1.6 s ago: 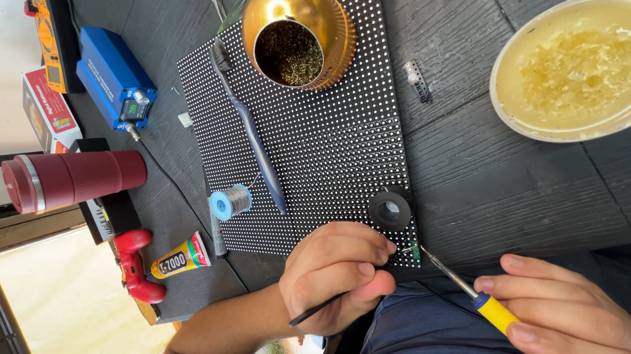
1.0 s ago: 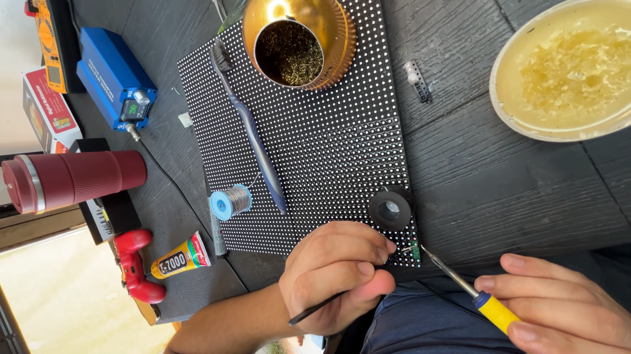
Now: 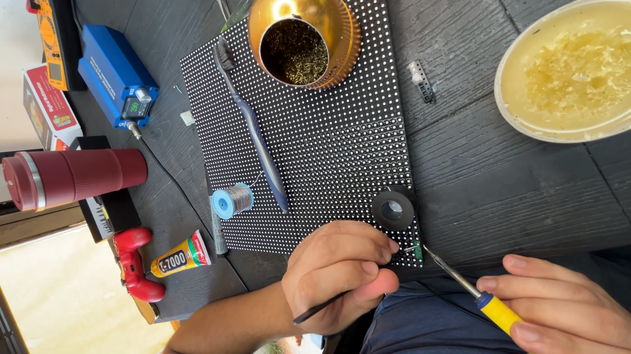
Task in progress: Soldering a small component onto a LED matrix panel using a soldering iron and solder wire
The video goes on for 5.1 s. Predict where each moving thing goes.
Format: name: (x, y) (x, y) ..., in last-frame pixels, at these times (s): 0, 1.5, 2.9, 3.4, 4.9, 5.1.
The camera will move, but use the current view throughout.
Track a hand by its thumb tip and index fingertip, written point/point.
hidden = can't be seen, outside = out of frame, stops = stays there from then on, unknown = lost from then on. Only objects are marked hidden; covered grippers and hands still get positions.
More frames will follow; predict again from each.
blue and yellow soldering iron: (508, 321) (500, 322) (495, 322) (501, 322) (507, 325) (530, 337)
dark curved tweezers: (337, 297) (332, 292) (332, 285) (329, 285) (324, 284) (296, 280)
left hand: (389, 281)/(369, 272) (380, 279)/(359, 271) (379, 280)/(359, 272) (368, 282)/(350, 272) (353, 289)/(336, 277) (301, 318)/(302, 288)
right hand: (528, 346)/(520, 329) (518, 350)/(509, 330) (515, 352)/(505, 329) (521, 346)/(512, 329) outside/(519, 329) (536, 349)/(544, 329)

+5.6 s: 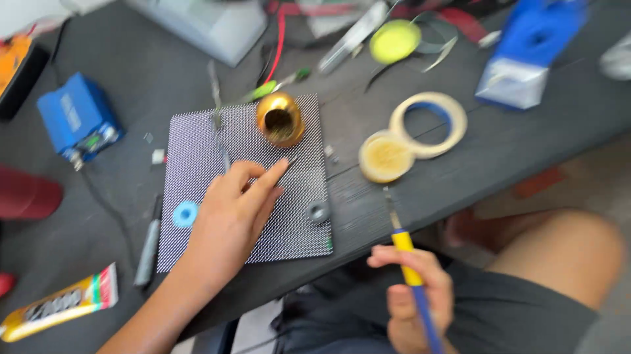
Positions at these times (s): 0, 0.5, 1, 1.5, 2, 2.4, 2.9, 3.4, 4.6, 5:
blue and yellow soldering iron: (413, 277) (419, 290) (261, 206) (171, 200) (114, 190) (38, 197) outside outside (231, 190) (239, 178)
blue spool of solder wire: (187, 213) (187, 213) (187, 213) (187, 213) (187, 213) (187, 213) (187, 213) (298, 208) (395, 224) (391, 222)
left hand: (276, 190)/(284, 165) (354, 265)/(369, 249) (213, 228)/(258, 217) (131, 217)/(127, 195) (75, 203)/(83, 191) outside/(19, 197) outside outside (219, 185)/(227, 180) (227, 174)/(234, 169)
right hand: (395, 290)/(390, 259) (393, 308)/(416, 251) outside unknown

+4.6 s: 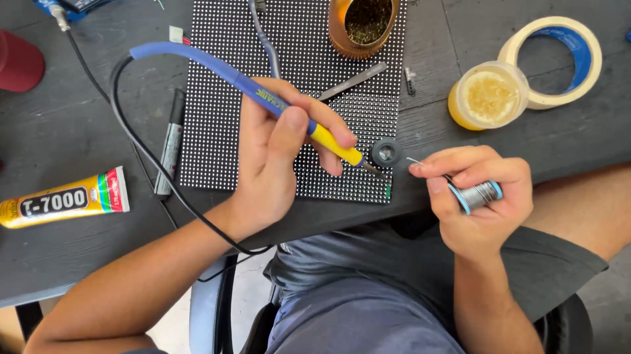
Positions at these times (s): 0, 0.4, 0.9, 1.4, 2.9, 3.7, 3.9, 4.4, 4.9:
blue and yellow soldering iron: (308, 125) (315, 106) (330, 107) stops
blue spool of solder wire: (477, 196) (477, 193) (454, 212) (437, 217) (435, 226) stops
left hand: (293, 115)/(300, 107) (300, 97)/(306, 91) (318, 106)/(319, 97) (323, 106)/(321, 95) stops
right hand: (434, 173)/(465, 181) (431, 164)/(466, 166) (413, 175)/(451, 188) (397, 200)/(436, 193) (409, 209)/(416, 184) (405, 209)/(414, 185) (414, 209)/(415, 186) (406, 213)/(414, 188) (416, 213)/(415, 188)

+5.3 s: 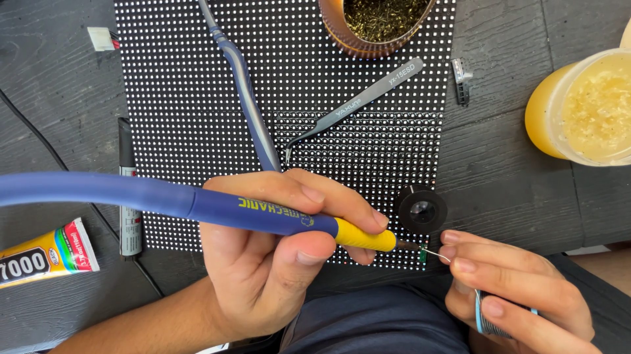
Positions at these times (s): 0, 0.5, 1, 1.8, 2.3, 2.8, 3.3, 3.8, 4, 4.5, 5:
blue and yellow soldering iron: (323, 226) (323, 226) (322, 226) (325, 228) (320, 231) hidden hidden hidden (356, 283) (331, 231) (321, 225)
blue spool of solder wire: (499, 317) (499, 316) (499, 316) (506, 318) (511, 320) outside outside (572, 353) (546, 338) (505, 325) (496, 321)
right hand: (478, 303)/(471, 264) (484, 302)/(471, 261) (486, 304)/(472, 264) (459, 292)/(470, 263) (466, 300)/(487, 269) (499, 293)/outside (549, 338)/outside (493, 287)/(558, 340) (478, 280)/(531, 318) (437, 284)/(497, 309) (441, 289)/(473, 271)

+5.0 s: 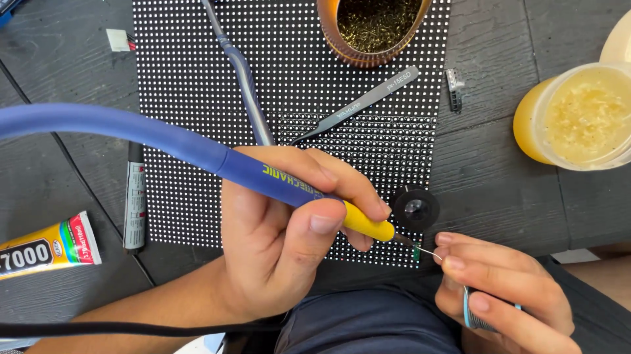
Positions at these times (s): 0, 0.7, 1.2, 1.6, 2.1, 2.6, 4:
right hand: (434, 283)/(464, 265) (441, 294)/(460, 260) (436, 279)/(462, 263) (444, 292)/(463, 262) (438, 284)/(462, 261) (449, 293)/(463, 261) (429, 284)/(464, 265)

